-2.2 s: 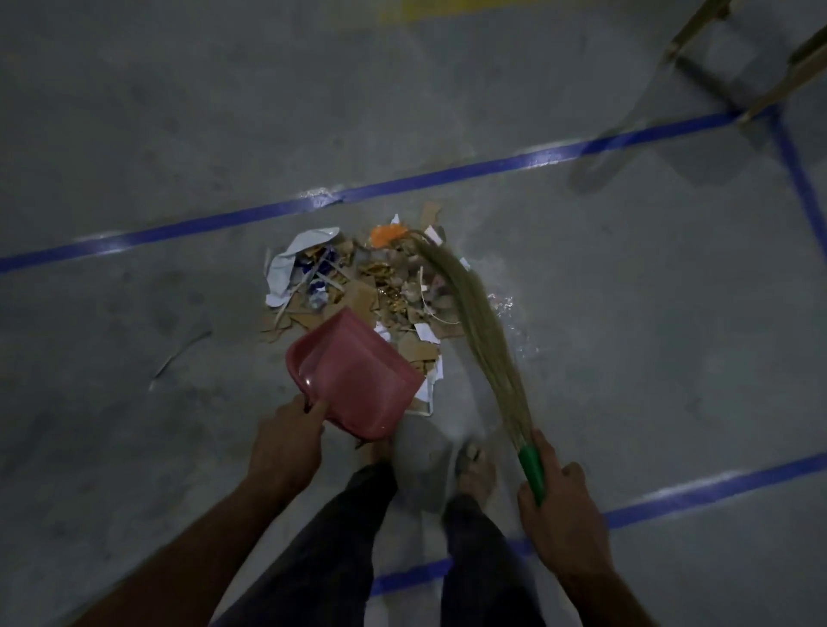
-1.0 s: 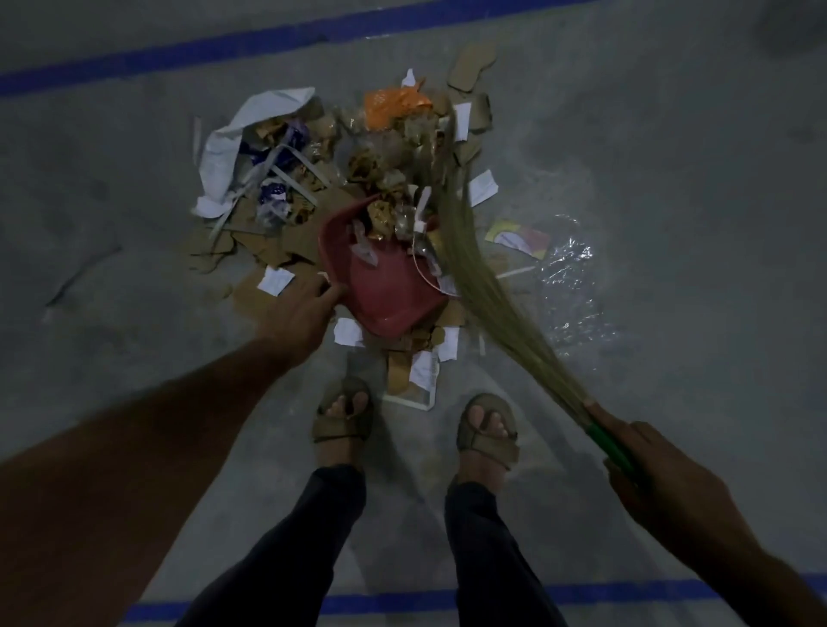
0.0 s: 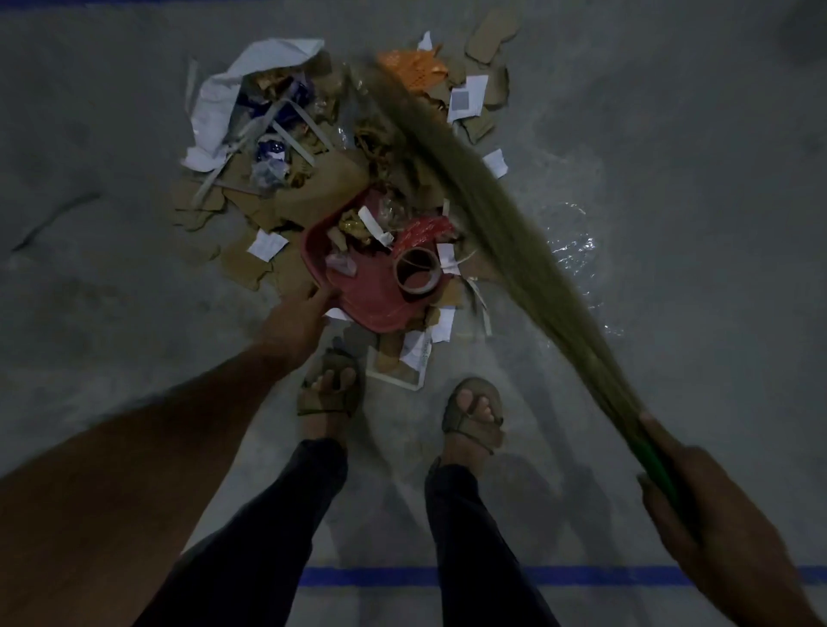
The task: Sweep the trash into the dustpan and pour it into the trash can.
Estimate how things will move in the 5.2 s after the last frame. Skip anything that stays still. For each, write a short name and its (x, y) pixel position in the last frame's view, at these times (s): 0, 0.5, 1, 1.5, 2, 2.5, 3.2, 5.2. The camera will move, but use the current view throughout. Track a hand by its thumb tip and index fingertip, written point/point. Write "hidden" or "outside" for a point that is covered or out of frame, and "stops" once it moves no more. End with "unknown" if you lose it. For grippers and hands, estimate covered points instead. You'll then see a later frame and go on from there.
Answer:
red plastic dustpan: (379, 246) (374, 250) (345, 293) hidden hidden hidden hidden hidden
grass broom with green handle: (491, 322) (478, 328) (512, 467) hidden hidden hidden hidden outside
pile of cardboard and paper scraps: (351, 175) (351, 161) (258, 321) stops
cardboard tape roll core: hidden (391, 278) (362, 372) hidden hidden hidden hidden hidden

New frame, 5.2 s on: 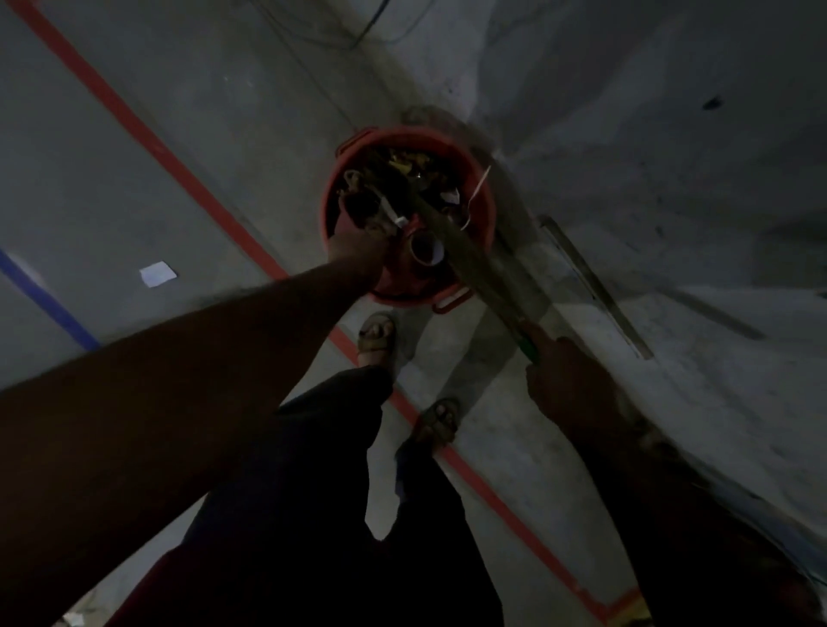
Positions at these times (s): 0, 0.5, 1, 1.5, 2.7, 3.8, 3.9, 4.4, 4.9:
red plastic dustpan: hidden hidden (369, 316) (375, 358) outside outside outside outside outside
grass broom with green handle: (472, 265) (459, 272) (447, 279) (514, 352) outside outside outside outside outside

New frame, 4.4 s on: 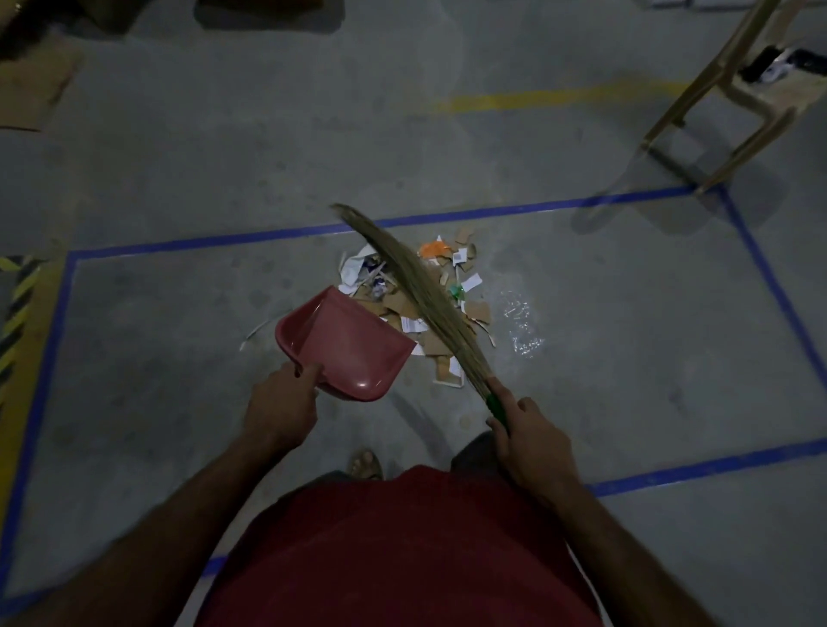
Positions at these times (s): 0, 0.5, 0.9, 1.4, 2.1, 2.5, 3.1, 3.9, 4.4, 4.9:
red plastic dustpan: (344, 344) (367, 296) (389, 286) (365, 302) (374, 296) (387, 301) (407, 325) (438, 293) (431, 270) (389, 318)
grass broom with green handle: (429, 300) (488, 236) (479, 236) (440, 246) (439, 277) (434, 290) (435, 315) (466, 288) (470, 267) (423, 335)
pile of cardboard and paper scraps: (413, 295) (413, 295) (413, 295) (413, 295) (428, 289) (432, 285) (433, 291) (451, 281) stops
blue and white crumpled wrapper: hidden (389, 272) (389, 272) (389, 272) (389, 272) (405, 275) (388, 330) (410, 301) (392, 274) (358, 300)
left hand: (311, 397)/(315, 372) (346, 336)/(347, 314) (371, 326)/(373, 308) (349, 323)/(351, 313) (352, 309)/(357, 300) (368, 318)/(372, 308) (389, 344)/(392, 333) (426, 323)/(427, 311) (397, 318)/(402, 296) (336, 380)/(351, 354)
right hand: (491, 415)/(498, 370) (535, 311)/(536, 283) (532, 286)/(531, 262) (475, 290)/(472, 268) (480, 307)/(470, 290) (477, 321)/(467, 304) (492, 350)/(480, 329) (550, 356)/(531, 325) (552, 381)/(552, 331) (506, 522)/(512, 457)

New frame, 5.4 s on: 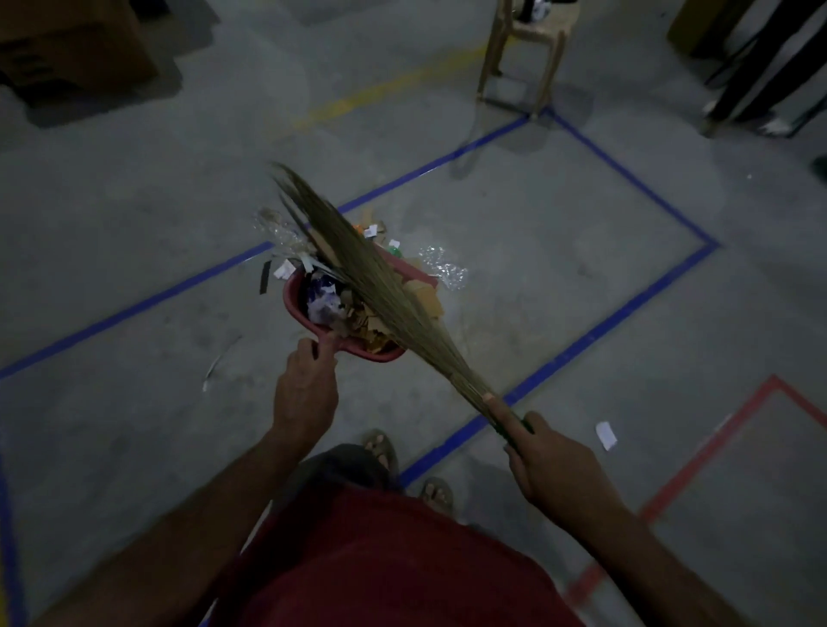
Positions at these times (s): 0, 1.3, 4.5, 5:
red plastic dustpan: (355, 304) outside outside outside
grass broom with green handle: (394, 308) outside outside outside
blue and white crumpled wrapper: (322, 299) (559, 621) hidden hidden
left hand: (326, 369)/(330, 344) outside outside outside
right hand: (507, 451)/(497, 388) outside outside outside

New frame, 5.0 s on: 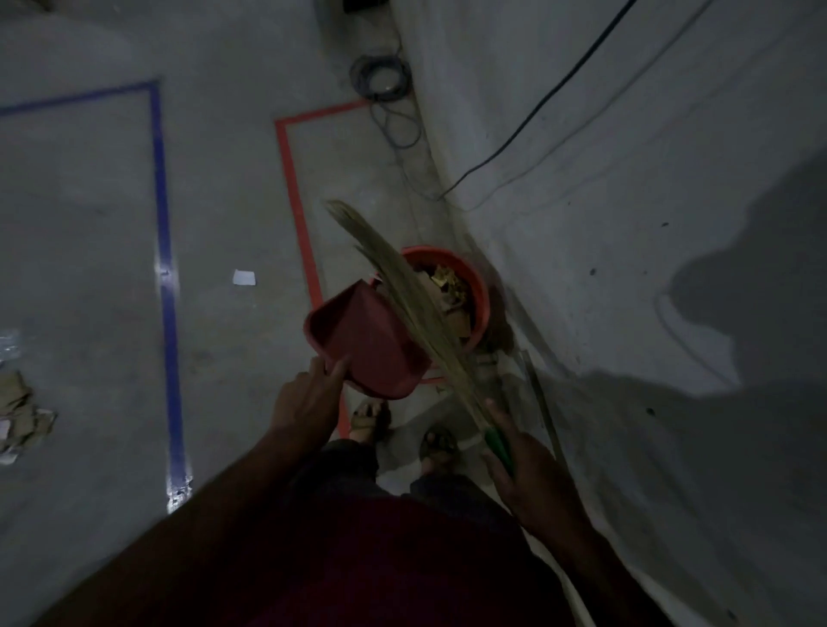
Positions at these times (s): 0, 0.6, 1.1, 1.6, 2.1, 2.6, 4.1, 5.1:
red plastic dustpan: (367, 340) (151, 392) outside outside outside outside outside outside
grass broom with green handle: (426, 323) (161, 377) outside outside outside outside outside outside
left hand: (331, 391)/(343, 356) (151, 481)/(141, 454) outside outside outside outside outside outside
right hand: (483, 450)/(490, 396) (327, 464)/(300, 410) (15, 601)/outside outside outside outside outside outside

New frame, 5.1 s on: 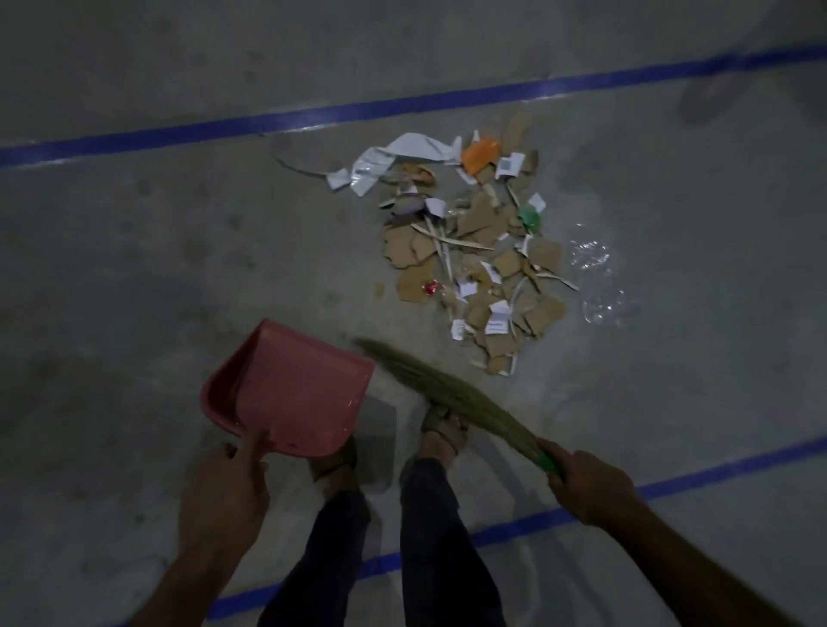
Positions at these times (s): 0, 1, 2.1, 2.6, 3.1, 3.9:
red plastic dustpan: (289, 389) (428, 371) (382, 357) (330, 324) (320, 275) (414, 218)
grass broom with green handle: (465, 401) (609, 351) (590, 356) (460, 297) (514, 280) (481, 236)
pile of cardboard and paper scraps: (465, 246) (478, 231) (474, 224) stops
left hand: (258, 474)/(261, 440) (384, 448)/(404, 419) (335, 434)/(351, 406) (290, 397)/(301, 367) (269, 331)/(282, 307) (383, 237)/(392, 223)
right hand: (547, 470)/(539, 434) (658, 426)/(657, 395) (675, 470)/(668, 426) (498, 378)/(502, 353) (580, 417)/(582, 360) (517, 316)/(516, 288)

